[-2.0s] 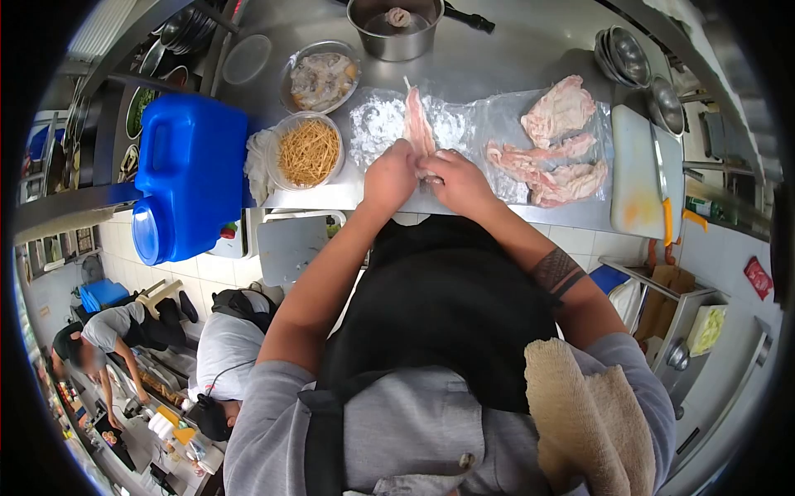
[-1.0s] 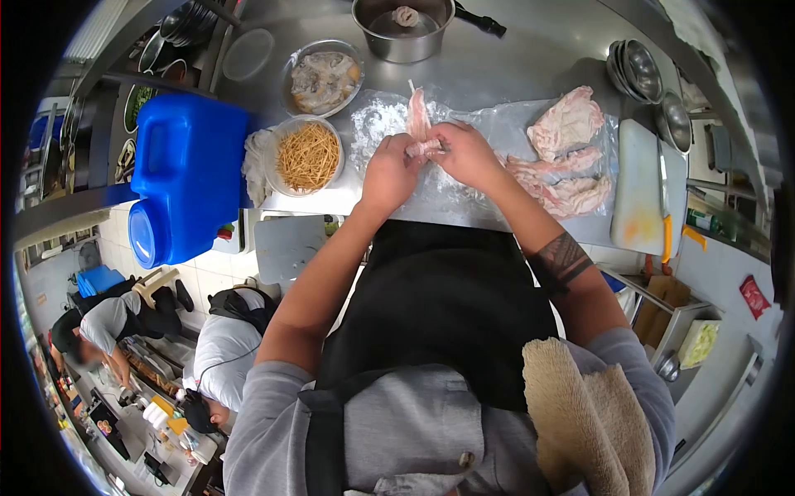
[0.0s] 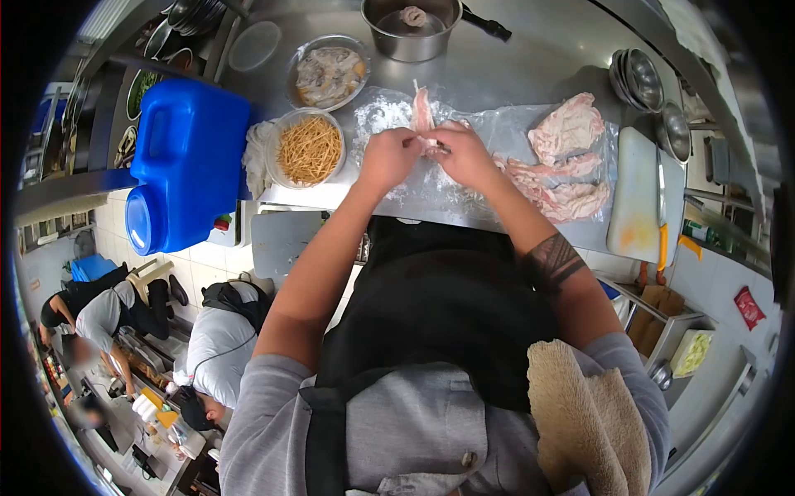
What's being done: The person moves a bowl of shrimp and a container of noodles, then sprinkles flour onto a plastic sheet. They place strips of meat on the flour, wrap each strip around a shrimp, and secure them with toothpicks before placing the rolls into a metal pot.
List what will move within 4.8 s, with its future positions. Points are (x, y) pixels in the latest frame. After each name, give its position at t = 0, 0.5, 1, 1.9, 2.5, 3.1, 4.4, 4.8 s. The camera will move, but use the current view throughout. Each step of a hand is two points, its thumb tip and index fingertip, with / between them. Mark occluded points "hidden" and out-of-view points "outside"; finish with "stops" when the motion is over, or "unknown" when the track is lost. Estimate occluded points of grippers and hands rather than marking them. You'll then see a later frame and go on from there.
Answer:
pink meat strip: (424, 126) (424, 124) (423, 111) (422, 121) (410, 159) (399, 171) (404, 150) (412, 147)
left hand: (415, 142)/(417, 135) (422, 140)/(425, 126) (424, 119)/(426, 101) (413, 117)/(427, 113) (416, 169)/(411, 159) (394, 195)/(385, 174) (384, 144)/(391, 142) (399, 145)/(405, 142)
right hand: (432, 149)/(423, 131) (434, 130)/(438, 115) (430, 109)/(428, 100) (436, 124)/(432, 108) (445, 130)/(444, 119) (329, 132)/(324, 125) (426, 187)/(432, 187) (434, 183)/(437, 178)

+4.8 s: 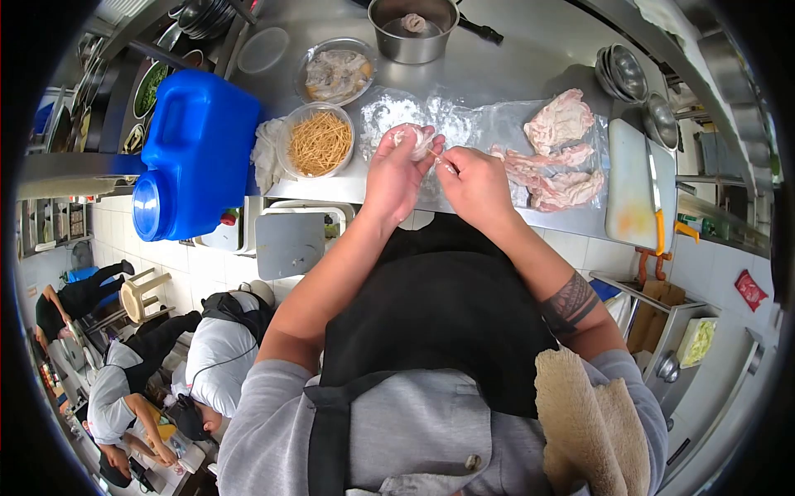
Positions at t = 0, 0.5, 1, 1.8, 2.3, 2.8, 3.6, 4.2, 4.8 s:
pink meat strip: (416, 143) (413, 139) (422, 139) (422, 25) stops
pink meat strip: (560, 157) (560, 157) (560, 157) (560, 157) (560, 157) (563, 163) (557, 172) (569, 148) (584, 152)
left hand: (410, 128)/(415, 126) (415, 127)/(423, 117) (432, 131)/(434, 120) (406, 148)/(381, 104) (419, 190)/(421, 168) (502, 188)/(502, 177) (545, 167)/(543, 161) (547, 149)/(546, 139) (583, 167)/(580, 151)
right hand: (443, 162)/(446, 158) (444, 161)/(443, 158) (440, 152)/(437, 153) (440, 38)/(434, 40) (472, 194)/(469, 195) (574, 171)/(571, 160) (552, 180)/(554, 161) (581, 162)/(580, 147) (583, 155)/(578, 144)

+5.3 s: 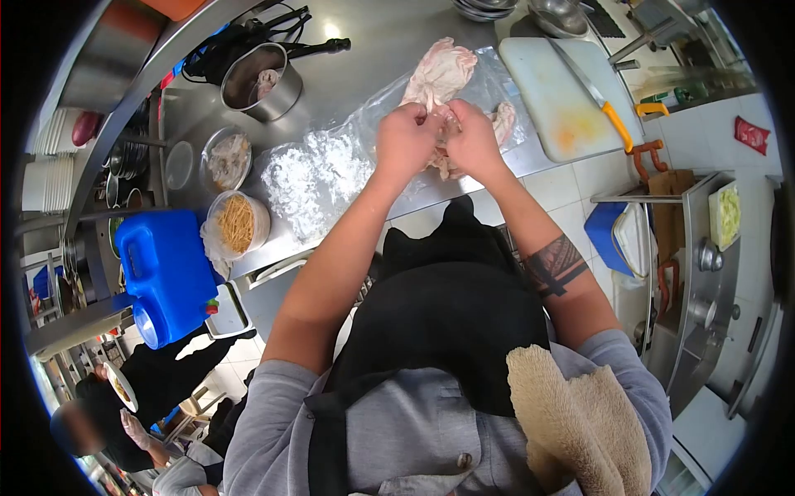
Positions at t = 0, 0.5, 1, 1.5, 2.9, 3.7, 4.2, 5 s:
pink meat strip: (435, 109) (431, 116) (431, 116) (434, 102) (359, 126) (323, 185) (330, 187) (310, 197)
curved meat strip: hidden hidden hidden (438, 134) (366, 128) stops
left hand: (439, 112)/(430, 122) (433, 120)/(430, 114) (429, 118)/(430, 112) (398, 125)/(401, 108) (330, 96)/(336, 96) (299, 136)/(291, 132) (285, 133)/(281, 136) (280, 301)/(280, 297)
right hand: (447, 116)/(444, 109) (450, 123)/(442, 109) (443, 123)/(434, 116) (475, 100)/(464, 96) (403, 162)/(396, 158) (336, 212)/(342, 225) (343, 236)/(361, 245) (225, 167)/(217, 164)

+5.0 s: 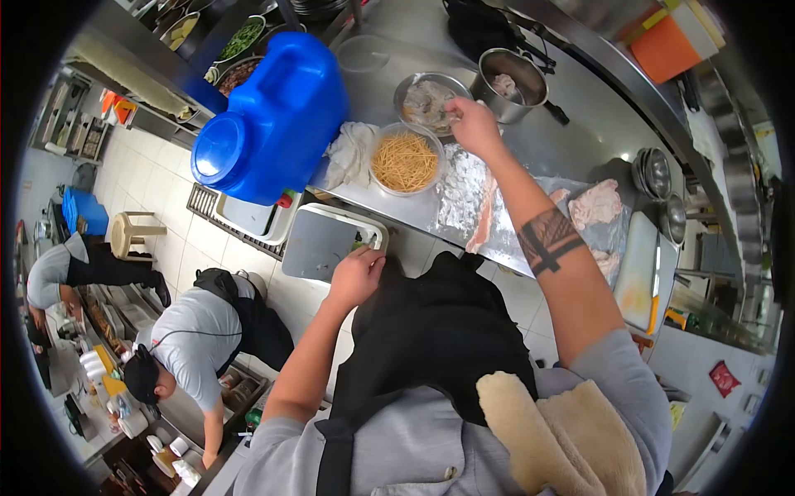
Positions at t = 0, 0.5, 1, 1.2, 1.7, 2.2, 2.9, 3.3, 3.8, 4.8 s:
pink meat strip: (486, 206) (486, 206) (486, 206) (486, 206) (498, 173) (500, 173) (496, 176) (502, 172) (498, 167) (500, 158)
raw shrimp: hidden (423, 91) (482, 233) (485, 230) (491, 224) hidden hidden hidden hidden hidden
left hand: (383, 258)/(383, 254) (391, 263)/(391, 260) (467, 250)/(479, 239) (475, 248)/(491, 239) (490, 217)/(494, 211) (485, 214)/(490, 205) (487, 214)/(477, 213) (491, 213)/(491, 201) (486, 194)/(480, 193) (504, 185)/(503, 171)
right hand: (454, 115)/(448, 104) (430, 93)/(422, 85) (489, 222)/(485, 214) (492, 230)/(487, 224) (500, 223)/(495, 217) (497, 233)/(495, 219) (497, 218)/(496, 211) (507, 216)/(508, 203) (502, 198)/(499, 193) (507, 179)/(504, 171)

